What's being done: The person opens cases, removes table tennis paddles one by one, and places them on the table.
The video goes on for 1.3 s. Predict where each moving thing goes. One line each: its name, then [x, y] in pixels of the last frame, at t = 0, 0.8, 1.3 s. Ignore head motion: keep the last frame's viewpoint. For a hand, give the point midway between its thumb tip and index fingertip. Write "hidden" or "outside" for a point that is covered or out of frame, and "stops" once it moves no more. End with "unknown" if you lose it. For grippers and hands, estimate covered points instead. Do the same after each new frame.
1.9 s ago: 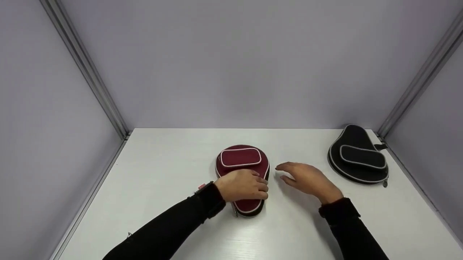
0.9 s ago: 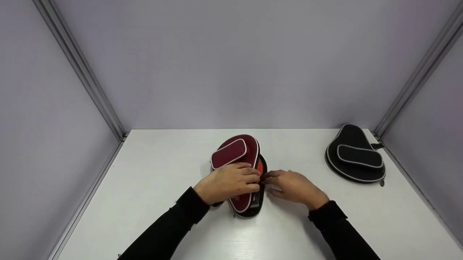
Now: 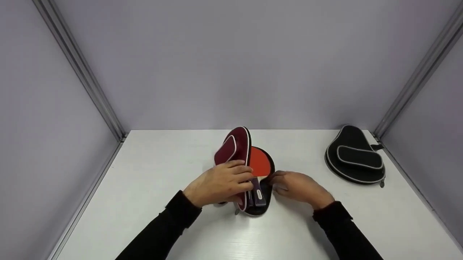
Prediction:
maroon paddle case: [245, 173] [262, 173] [264, 172]
red table tennis paddle: [259, 170] [283, 166] [289, 166]
right hand: [272, 185] [302, 185] [306, 187]

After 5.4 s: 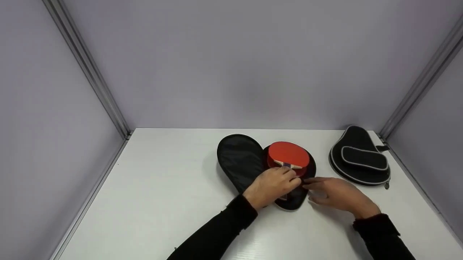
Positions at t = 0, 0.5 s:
left hand: [290, 180] [283, 166]

